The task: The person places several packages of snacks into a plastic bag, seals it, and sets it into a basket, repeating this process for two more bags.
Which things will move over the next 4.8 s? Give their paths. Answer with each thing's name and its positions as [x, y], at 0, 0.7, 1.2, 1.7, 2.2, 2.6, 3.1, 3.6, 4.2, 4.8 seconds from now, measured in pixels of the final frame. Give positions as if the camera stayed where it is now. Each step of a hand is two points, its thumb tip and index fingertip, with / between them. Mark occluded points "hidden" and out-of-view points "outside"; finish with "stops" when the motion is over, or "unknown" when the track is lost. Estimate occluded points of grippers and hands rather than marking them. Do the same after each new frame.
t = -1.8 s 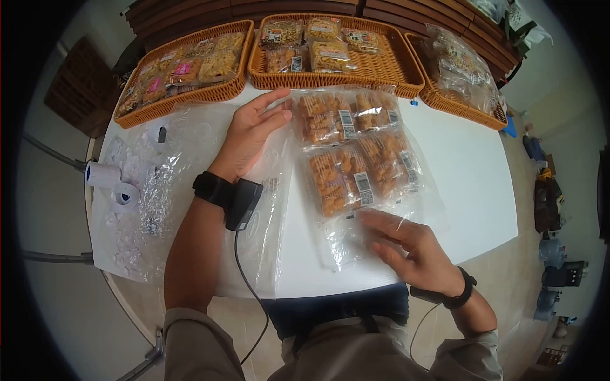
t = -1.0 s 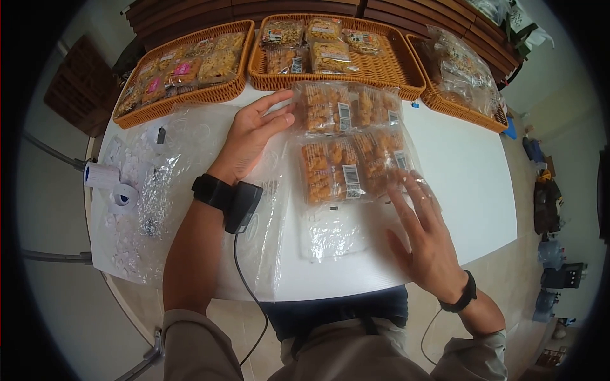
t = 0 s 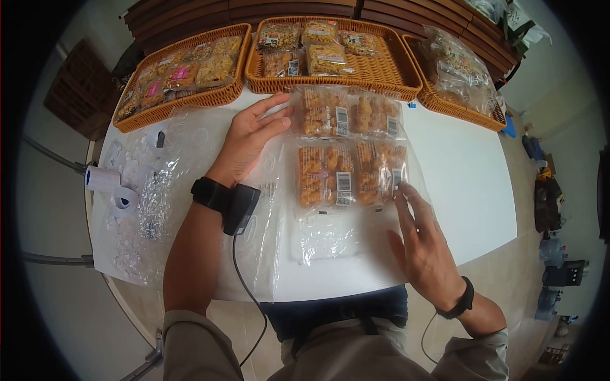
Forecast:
left hand: [288, 120]/[287, 96] [291, 127]/[289, 96] [294, 134]/[293, 99] [296, 137]/[295, 100] [299, 143]/[299, 100] [292, 126]/[293, 92] [262, 88]/[269, 57] [216, 34]/[246, 13] [208, 30]/[236, 7] [178, 59]/[209, 27]
right hand: [397, 234]/[400, 191] [422, 244]/[426, 220] [392, 196]/[385, 158] [416, 177]/[427, 161] [404, 184]/[403, 171] [419, 251]/[414, 227] [426, 244]/[431, 238] [411, 309]/[403, 303] [288, 311]/[265, 283] [291, 301]/[274, 273]

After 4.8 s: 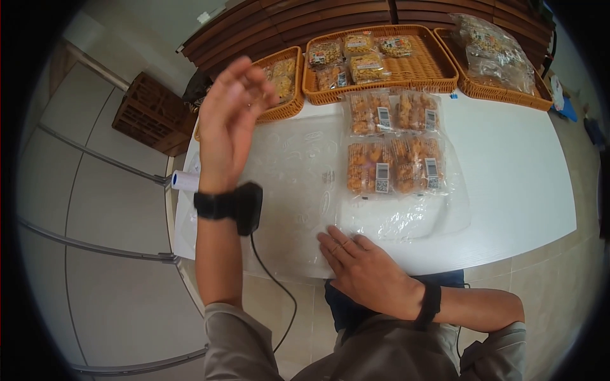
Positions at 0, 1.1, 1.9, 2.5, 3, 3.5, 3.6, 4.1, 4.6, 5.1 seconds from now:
clear plastic bag of orange snack packs: [394, 155] [394, 155] [402, 166] [402, 160] stops
left hand: [239, 91]/[254, 67] [347, 239]/[346, 236] [400, 216]/[412, 163] [405, 206]/[427, 155] [400, 200]/[429, 169] [400, 199]/[429, 173] [401, 198]/[428, 174] [406, 185]/[420, 176] [405, 210]/[422, 195] [369, 254]/[390, 221]
right hand: [340, 275]/[328, 249] [465, 226]/[465, 217] [469, 210]/[471, 177] [449, 229]/[452, 168] [448, 225]/[449, 196] [449, 227]/[443, 191] [448, 228]/[442, 190] [448, 231]/[442, 195] [449, 237]/[455, 188] [454, 268]/[440, 229]

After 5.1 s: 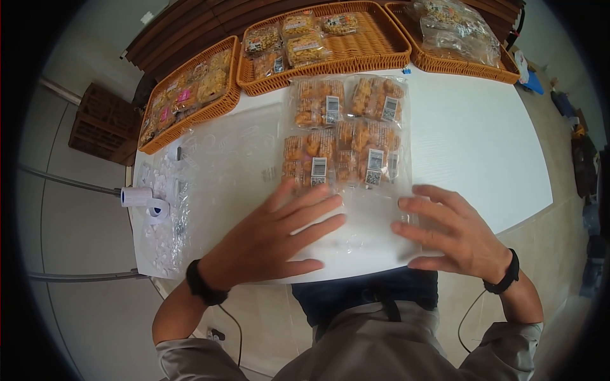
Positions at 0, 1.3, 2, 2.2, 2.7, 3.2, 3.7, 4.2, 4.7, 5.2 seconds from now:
clear plastic bag of orange snack packs: [344, 148] [347, 147] [347, 147] [346, 146] [347, 149] [348, 150] [350, 150] [352, 150] [355, 154] [356, 157]
left hand: [320, 259]/[338, 221] [285, 224]/[281, 226] [292, 211]/[278, 221] [291, 212]/[275, 219] [287, 216]/[278, 205] [355, 229]/[361, 223] [353, 224]/[360, 218] [317, 231]/[326, 222] [288, 240]/[297, 230] [291, 247]/[294, 242]
right hand: [419, 263]/[396, 226] [434, 215]/[437, 219] [418, 206]/[432, 202] [413, 206]/[430, 198] [414, 211]/[424, 196] [416, 210]/[425, 196] [404, 239]/[396, 218] [425, 218]/[417, 203] [438, 212]/[438, 206] [444, 219]/[447, 213]

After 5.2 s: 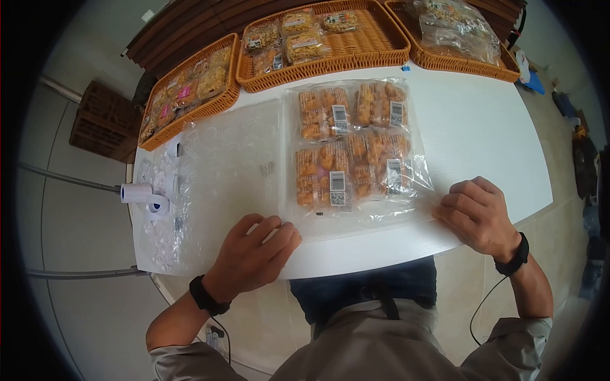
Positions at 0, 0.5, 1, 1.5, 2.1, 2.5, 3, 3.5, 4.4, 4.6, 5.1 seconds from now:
left hand: [288, 242]/[291, 237] [290, 245]/[294, 232] [305, 246]/[315, 235] [322, 247]/[329, 226] [302, 243]/[295, 240] [302, 232]/[289, 236] [296, 234]/[283, 214] [378, 214]/[394, 157] [385, 219]/[408, 146] [382, 233]/[406, 151] [350, 220]/[372, 156]
right hand: [442, 216]/[444, 210] [449, 219]/[446, 212] [442, 228]/[441, 214] [439, 230]/[437, 210] [438, 218]/[442, 218] [434, 211]/[442, 215] [433, 216]/[432, 209] [432, 216]/[433, 216] [434, 217]/[435, 218] stops

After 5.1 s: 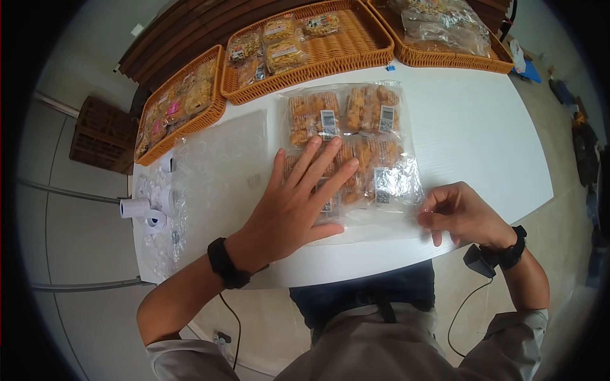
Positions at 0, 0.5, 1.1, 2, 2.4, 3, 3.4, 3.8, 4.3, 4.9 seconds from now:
clear plastic bag of orange snack packs: [344, 158] [346, 157] [370, 148] [432, 125] [438, 123] [444, 123] [448, 123] [451, 125] stops
left hand: [336, 230]/[352, 165] [316, 257]/[330, 248] [315, 240]/[328, 225] [366, 192]/[395, 180] [367, 199]/[400, 191] [385, 198]/[422, 188] [400, 222]/[426, 198] [413, 227]/[437, 203] [422, 208]/[433, 198] [431, 217]/[427, 214]
right hand: [426, 223]/[424, 223] [429, 219]/[428, 219] [455, 203]/[459, 204] [496, 176]/[500, 180] [503, 170]/[505, 177] [512, 159]/[512, 168] [519, 165]/[519, 153] [509, 212]/[496, 190] [492, 212]/[492, 203] [498, 197]/[500, 189]

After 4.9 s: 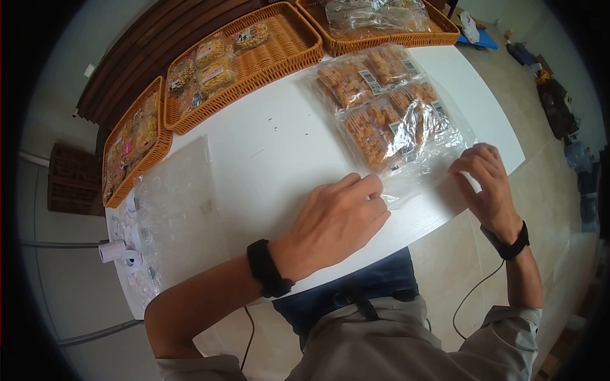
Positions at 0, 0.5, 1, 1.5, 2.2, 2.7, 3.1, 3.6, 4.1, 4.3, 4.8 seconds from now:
clear plastic bag of orange snack packs: [390, 112] [388, 114] [383, 121] [384, 126] [385, 130] stops
left hand: [380, 213]/[375, 211] [368, 198]/[352, 208] [333, 210]/[316, 214] [369, 178]/[377, 118] [356, 195]/[383, 156] [333, 256]/[350, 206] [330, 244]/[336, 230] [331, 211]/[319, 216] [331, 207]/[320, 206] [335, 215]/[344, 200] [345, 219]/[374, 193]
right hand: [457, 175]/[457, 167] [461, 156]/[462, 149] [466, 162]/[468, 165] [430, 158]/[418, 93] [434, 192]/[417, 124] [454, 248]/[425, 189] [456, 223]/[452, 211] [460, 192]/[466, 199] [452, 184]/[468, 187] [454, 184]/[472, 187] [417, 238]/[414, 216]

